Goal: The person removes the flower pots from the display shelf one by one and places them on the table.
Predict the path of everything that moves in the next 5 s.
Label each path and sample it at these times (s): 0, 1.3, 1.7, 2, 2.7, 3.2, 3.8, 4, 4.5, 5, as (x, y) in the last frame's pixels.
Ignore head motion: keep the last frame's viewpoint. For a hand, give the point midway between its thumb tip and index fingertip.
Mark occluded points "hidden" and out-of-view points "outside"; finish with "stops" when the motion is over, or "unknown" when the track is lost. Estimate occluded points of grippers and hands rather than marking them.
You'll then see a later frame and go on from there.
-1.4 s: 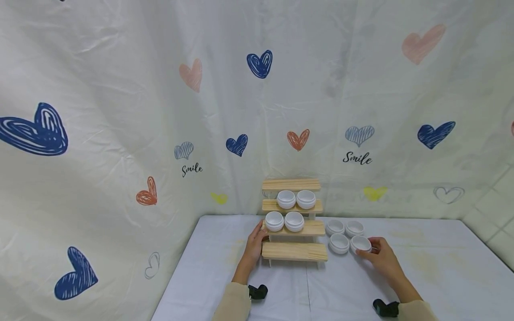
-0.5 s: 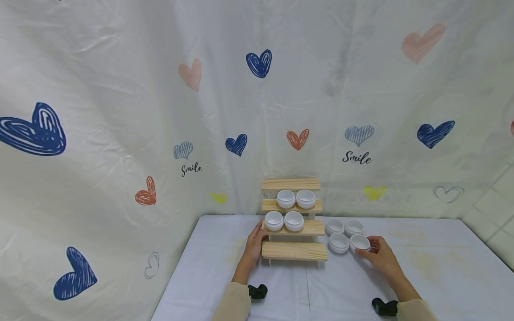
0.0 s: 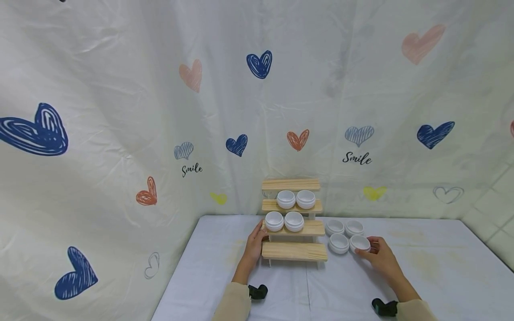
right hand: (370, 245) (361, 223) (327, 217) (312, 220) (304, 222) stops

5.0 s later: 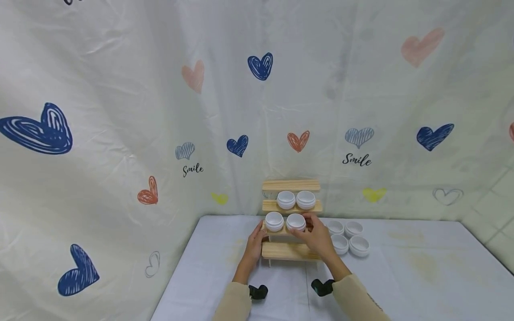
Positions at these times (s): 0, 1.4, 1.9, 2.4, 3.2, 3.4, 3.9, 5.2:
small white flower pot: (296, 223) (297, 225) (299, 227) (304, 233) (321, 245) (326, 247) (333, 252) (344, 261)
right hand: (303, 223) (302, 226) (306, 229) (311, 232) (326, 245) (330, 247) (339, 251) (350, 261)

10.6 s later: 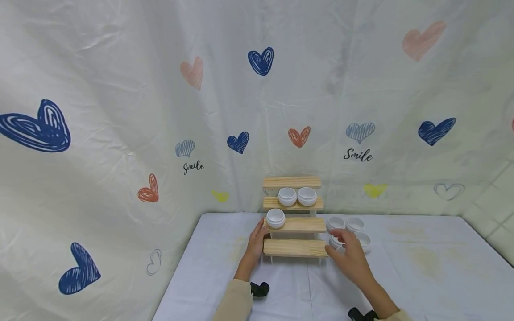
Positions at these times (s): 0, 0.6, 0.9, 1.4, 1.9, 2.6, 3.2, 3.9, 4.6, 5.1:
small white flower pot: (275, 218) (275, 218) (275, 218) (275, 218) (276, 218) (277, 218) (280, 220) (282, 222) (284, 223) (286, 224)
right hand: (335, 240) (307, 229) (298, 223) (287, 219) (284, 217) (285, 219) (287, 220) (290, 222) (292, 224) (294, 226)

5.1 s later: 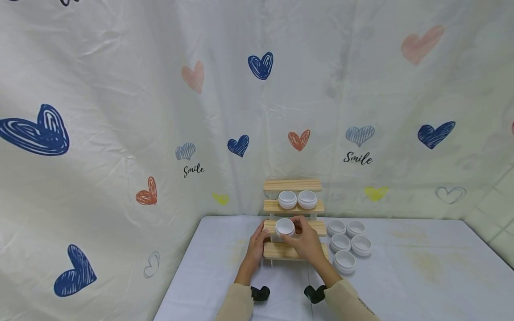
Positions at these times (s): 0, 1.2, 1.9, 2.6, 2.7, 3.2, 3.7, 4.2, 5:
small white flower pot: (285, 227) (288, 231) (295, 231) (306, 237) (309, 238) (315, 245) (326, 248) (333, 251) (348, 254)
right hand: (293, 229) (296, 232) (301, 231) (313, 237) (315, 238) (322, 244) (332, 249) (340, 252) (355, 253)

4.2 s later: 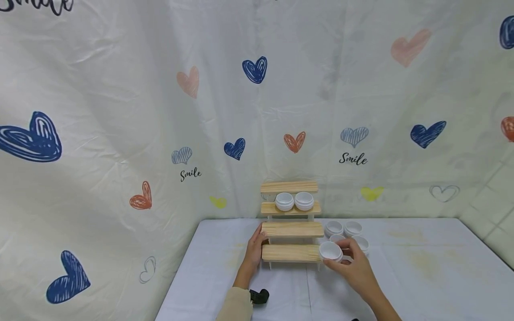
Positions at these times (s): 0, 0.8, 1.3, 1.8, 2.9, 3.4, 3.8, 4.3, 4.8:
small white flower pot: (330, 252) (345, 255) (352, 254) (359, 255) (365, 260) stops
right hand: (336, 252) (352, 253) (359, 254) (365, 255) (373, 260) stops

